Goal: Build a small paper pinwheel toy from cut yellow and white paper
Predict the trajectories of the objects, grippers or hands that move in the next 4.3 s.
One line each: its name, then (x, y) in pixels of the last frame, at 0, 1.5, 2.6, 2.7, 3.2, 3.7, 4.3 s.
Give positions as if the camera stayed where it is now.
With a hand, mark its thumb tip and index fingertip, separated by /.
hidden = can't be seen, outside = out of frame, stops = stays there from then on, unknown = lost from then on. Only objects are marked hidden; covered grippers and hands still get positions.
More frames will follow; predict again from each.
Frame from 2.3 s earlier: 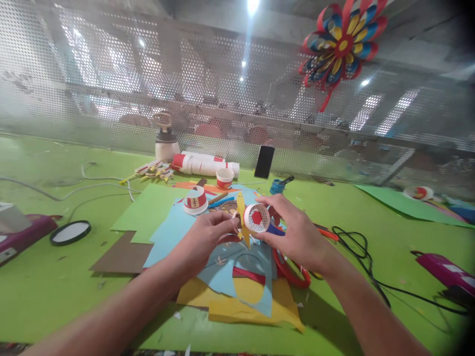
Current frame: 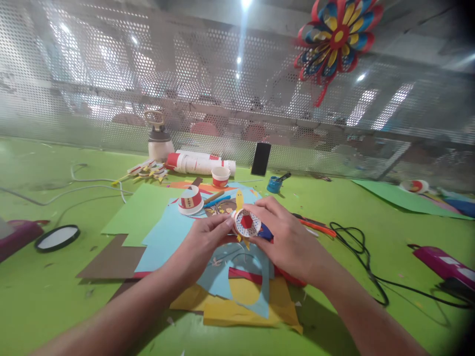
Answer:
yellow and white paper toy with red center: (246, 222) (244, 223) (236, 218) stops
left hand: (240, 219)/(250, 225) (242, 222)/(250, 221) (248, 225)/(242, 216) (246, 225)/(240, 210) (245, 226)/(240, 215) (246, 224)/(241, 215) (244, 223)/(241, 219)
right hand: (252, 232)/(242, 209) (256, 230)/(253, 224) (245, 235)/(240, 219) (245, 234)/(241, 217) (244, 233)/(239, 218) (242, 231)/(235, 217) (243, 231)/(232, 219)

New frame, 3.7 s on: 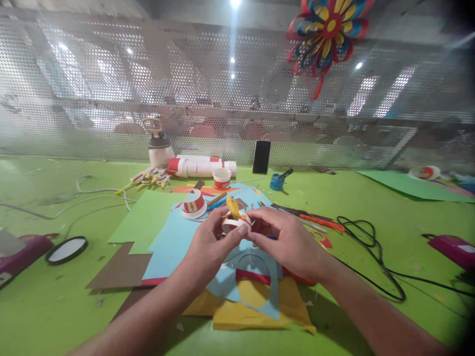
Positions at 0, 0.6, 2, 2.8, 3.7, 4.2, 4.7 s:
yellow and white paper toy with red center: (237, 221) (237, 222) (240, 233) (242, 236) stops
left hand: (249, 225)/(243, 216) (247, 224)/(244, 220) (239, 232)/(245, 224) (241, 229)/(249, 225) (240, 229)/(251, 229) (238, 226)/(248, 231) (237, 226)/(253, 233)
right hand: (245, 232)/(237, 219) (247, 232)/(234, 220) (251, 227)/(251, 235) (252, 233)/(255, 240) (251, 234)/(252, 240) (249, 244)/(251, 244) (251, 246)/(251, 246)

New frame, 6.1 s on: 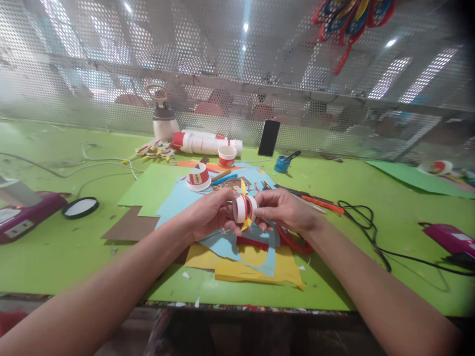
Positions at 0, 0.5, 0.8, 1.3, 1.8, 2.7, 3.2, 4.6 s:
yellow and white paper toy with red center: (245, 209) (244, 208) (244, 207) (244, 206) (245, 205) (243, 195) (249, 188) (252, 198)
left hand: (241, 197)/(254, 205) (241, 197)/(247, 210) (242, 195)/(248, 208) (245, 195)/(253, 205) (247, 195)/(253, 204) (251, 189)/(249, 187) (254, 192)/(257, 184) (245, 187)/(245, 189)
right hand: (253, 213)/(253, 215) (253, 213)/(252, 214) (253, 211)/(253, 213) (254, 210)/(256, 210) (254, 211)/(256, 213) (252, 198)/(250, 196) (259, 199)/(252, 190) (265, 200)/(254, 186)

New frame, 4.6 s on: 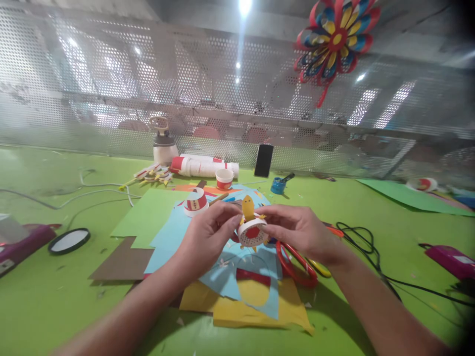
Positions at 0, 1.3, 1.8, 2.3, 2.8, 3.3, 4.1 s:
yellow and white paper toy with red center: (252, 229) (252, 217) (249, 219) (252, 220) (254, 224) (257, 231) (258, 231)
left hand: (244, 218)/(244, 219) (246, 221)/(242, 227) (238, 216)/(243, 216) (242, 222)/(250, 214) (244, 227)/(256, 203) (244, 241)/(256, 206) (244, 242)/(255, 200)
right hand: (264, 231)/(252, 216) (262, 220)/(263, 203) (249, 232)/(252, 207) (254, 236)/(257, 206) (260, 242)/(261, 206) (269, 254)/(269, 213) (270, 256)/(269, 215)

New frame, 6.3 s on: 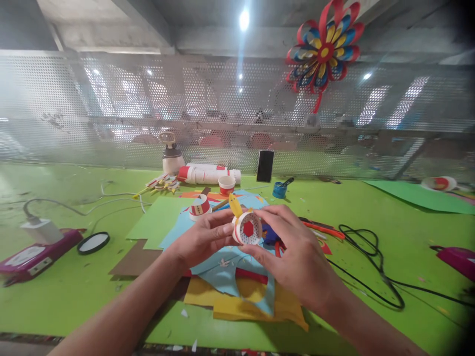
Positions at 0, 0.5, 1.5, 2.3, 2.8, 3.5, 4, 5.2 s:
left hand: (235, 228)/(245, 215) (230, 220)/(242, 219) (235, 223)/(238, 230) (243, 228)/(241, 235) (250, 235)/(247, 240) (247, 233)/(245, 241) (246, 232)/(246, 238) (243, 228)/(246, 234)
right hand: (247, 242)/(252, 213) (254, 228)/(246, 226) (252, 223)/(254, 228) (250, 223)/(246, 221) (251, 221)/(248, 228) (251, 222)/(252, 230) (252, 218)/(251, 226) (247, 227)/(246, 234)

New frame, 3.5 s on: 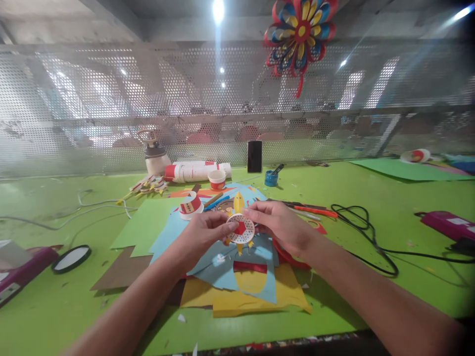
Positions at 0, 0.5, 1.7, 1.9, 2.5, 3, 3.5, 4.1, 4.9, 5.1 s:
yellow and white paper toy with red center: (240, 228) (240, 227) (237, 223) (235, 221) (233, 218) (233, 218) (231, 218) (231, 217) (231, 213) (230, 213)
left hand: (240, 225)/(238, 234) (238, 223)/(240, 230) (235, 220)/(239, 226) (233, 217)/(237, 223) (228, 214)/(238, 217) (227, 214)/(231, 218) (225, 214)/(229, 216) (225, 211)/(230, 219) (222, 209)/(230, 215) (220, 209)/(228, 214)
right hand: (242, 213)/(245, 221) (243, 208)/(243, 217) (238, 218)/(239, 226) (239, 214)/(236, 222) (239, 222)/(239, 230) (239, 219)/(240, 232) (239, 215)/(238, 235) (238, 213)/(241, 235) (237, 224)/(239, 238) (235, 228)/(237, 238)

